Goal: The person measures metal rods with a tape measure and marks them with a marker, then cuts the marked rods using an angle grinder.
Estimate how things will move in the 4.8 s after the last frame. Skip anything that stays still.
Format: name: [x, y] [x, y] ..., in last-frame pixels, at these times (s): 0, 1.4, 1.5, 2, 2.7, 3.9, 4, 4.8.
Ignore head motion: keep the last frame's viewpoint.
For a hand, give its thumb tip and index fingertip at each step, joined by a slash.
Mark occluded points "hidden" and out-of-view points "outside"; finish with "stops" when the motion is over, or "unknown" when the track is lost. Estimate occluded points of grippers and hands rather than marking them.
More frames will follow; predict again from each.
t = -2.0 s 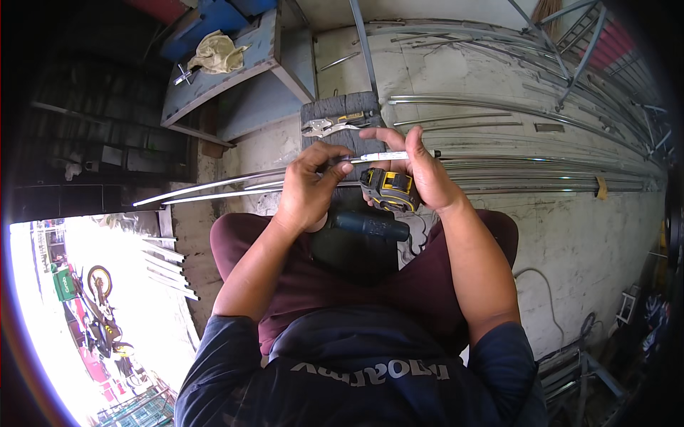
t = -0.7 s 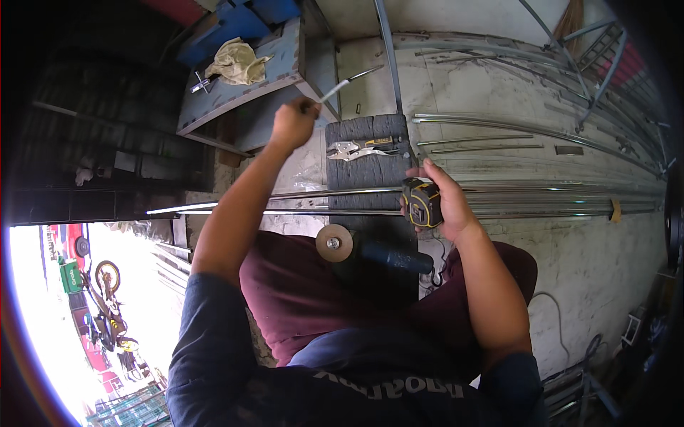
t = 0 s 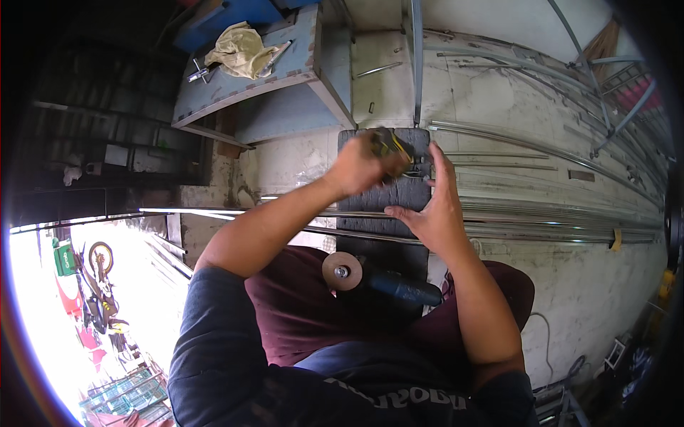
yellow and black tape measure: [391, 149] hidden hidden hidden hidden hidden hidden [288, 62]
shiny metal rod: [321, 213] [288, 222] [288, 221] [305, 212] [310, 211] [321, 219] [322, 219] [334, 210]
shiny metal rod: [318, 231] [318, 231] [318, 231] [318, 231] [318, 231] [323, 216] [325, 215] [327, 203]
left hand: [398, 153]/[387, 145] [258, 207]/[252, 202] [258, 208]/[252, 204] [283, 204]/[278, 201] [287, 235]/[282, 202] [267, 218]/[266, 203] [267, 217]/[266, 202] [257, 210]/[261, 196]
right hand: [396, 207]/[434, 149] [467, 218]/[476, 238] [466, 219]/[474, 236] [509, 205]/[496, 202] [515, 204]/[514, 205] [496, 209]/[494, 210] [496, 210]/[494, 210] [486, 198]/[483, 197]

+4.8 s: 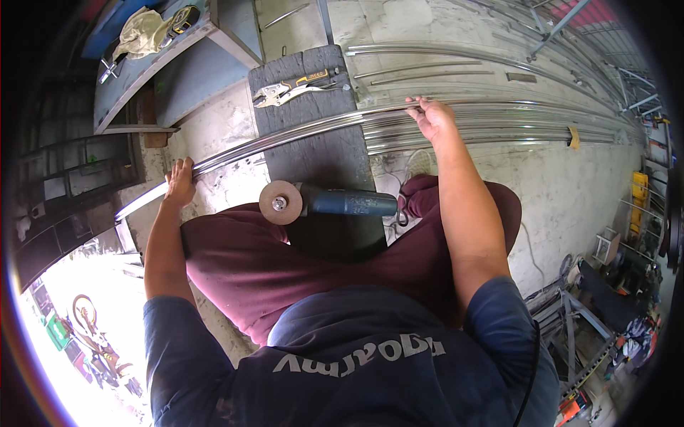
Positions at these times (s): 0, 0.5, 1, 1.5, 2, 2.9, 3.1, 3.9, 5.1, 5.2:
blue angle grinder: [333, 203] [333, 203] [333, 203] [319, 200] [392, 165] [336, 204] [351, 209] [351, 209] [373, 188] [415, 177]
shiny metal rod: [256, 141] [259, 140] [252, 145] [207, 170] [236, 155] [225, 160] [225, 161] [249, 146] stops
shiny metal rod: [256, 148] [259, 149] [252, 152] [205, 177] [237, 160] [227, 166] [226, 166] [250, 152] stops
left hand: [191, 179]/[191, 165] [256, 149]/[253, 113] [330, 140]/[326, 125] [325, 142]/[323, 124] [332, 137]/[328, 123] [334, 142]/[332, 121] [336, 146]/[331, 127] [347, 139]/[336, 117] [336, 138]/[329, 119] [337, 136]/[330, 119]
right hand: [419, 97]/[416, 96] [418, 100]/[419, 99] [414, 99]/[412, 99] [328, 218]/[328, 182] [410, 185]/[412, 149] [346, 223]/[347, 189] [396, 127]/[397, 121] [400, 101]/[426, 115] [380, 209]/[380, 178] [403, 195]/[410, 156]

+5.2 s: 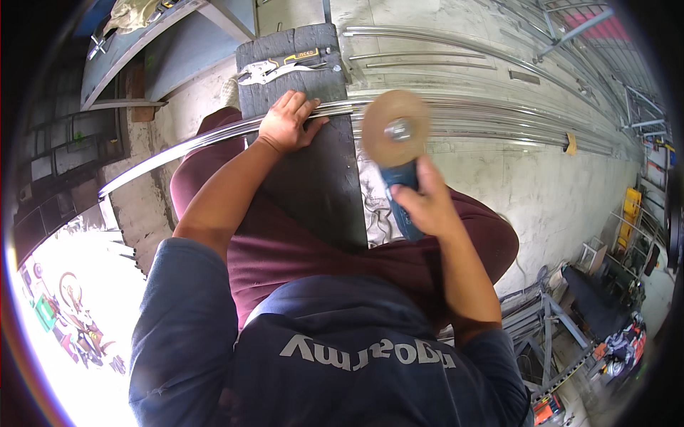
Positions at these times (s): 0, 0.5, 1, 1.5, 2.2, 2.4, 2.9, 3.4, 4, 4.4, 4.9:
blue angle grinder: [401, 171] [413, 162] [394, 174] [391, 171] stops
right hand: [386, 187]/[398, 147] [407, 160]/[404, 140] [400, 140]/[397, 133] [379, 140]/[388, 135] [376, 142]/[382, 141] [376, 140]/[384, 137] [375, 139]/[383, 135] [375, 137]/[384, 133] [383, 140]/[389, 135] [382, 138]/[388, 135] [382, 136]/[387, 141]

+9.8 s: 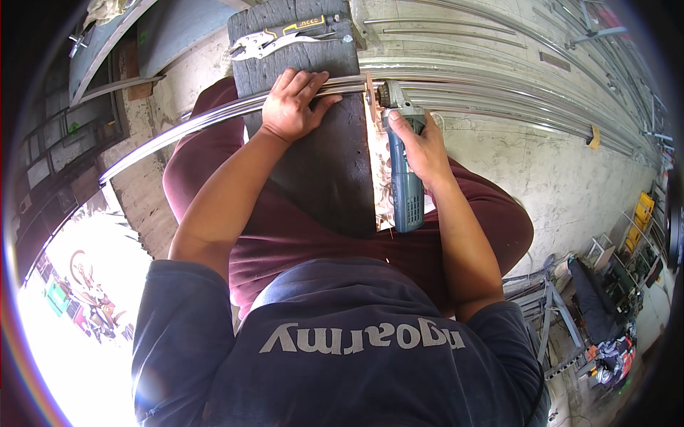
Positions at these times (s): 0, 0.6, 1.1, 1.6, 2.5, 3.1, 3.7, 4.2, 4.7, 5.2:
blue angle grinder: [403, 154] [403, 153] [408, 151] [439, 146] [419, 148] [403, 126] [432, 121] [505, 144] [511, 152] [485, 144]
shiny metal rod: [231, 104] [231, 105] [228, 106] [226, 106] [222, 124] [228, 96] [177, 23] [97, 68] [316, 68] [251, 102]
shiny metal rod: [231, 112] [230, 113] [225, 115] [225, 124] [225, 157] [232, 150] stops
left hand: [337, 97]/[328, 74] [337, 98]/[328, 75] [338, 98]/[330, 74] [330, 93]/[316, 61] [336, 136]/[306, 93] [332, 73]/[298, 32] [136, 84]/[133, 80] unknown
right hand: [391, 114]/[397, 120] [391, 111]/[397, 119] [394, 111]/[403, 114] [425, 126]/[426, 126] [402, 139]/[426, 121] [388, 117]/[427, 99] [420, 103]/[447, 98] [512, 113]/[510, 117] [525, 125]/[523, 129] [483, 120]/[487, 117]

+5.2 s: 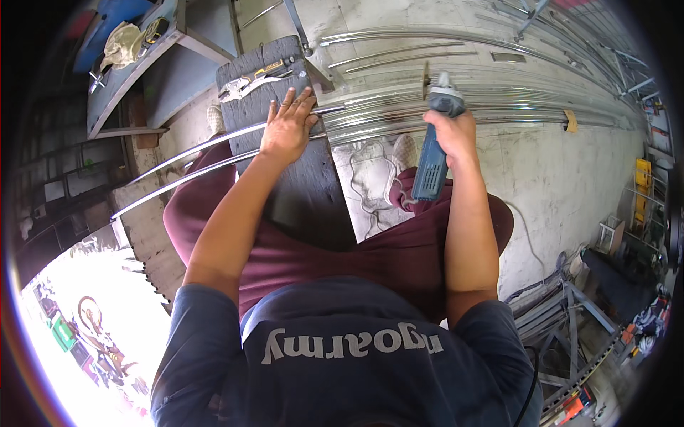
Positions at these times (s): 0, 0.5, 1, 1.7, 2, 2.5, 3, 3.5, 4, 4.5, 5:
blue angle grinder: [437, 136] [399, 153] [394, 156] [374, 145] [387, 151] [420, 131] [427, 129] [416, 135] [413, 152] [394, 164] [390, 170]
shiny metal rod: [235, 133] [228, 136] [228, 133] [230, 111] [230, 109] [213, 140] [158, 327] [151, 295] [147, 283] [135, 278] [134, 278]
left hand: [315, 115]/[313, 97] [316, 120]/[317, 94] [318, 116]/[318, 89] [317, 73]/[306, 45] [322, 77]/[310, 50] [353, 98]/[351, 84] [249, 271]/[250, 259] [188, 282]/[192, 276] [179, 272]/[184, 265] [170, 267]/[168, 261] [185, 274]/[173, 255]
right hand: [427, 113]/[433, 111] [384, 141]/[396, 128] [376, 145]/[398, 125] [362, 137]/[393, 117] [374, 136]/[392, 127] [418, 94]/[411, 102] [422, 110]/[414, 114] [411, 120]/[398, 116] [411, 140]/[393, 127] [384, 150]/[373, 137] [379, 160]/[367, 147]

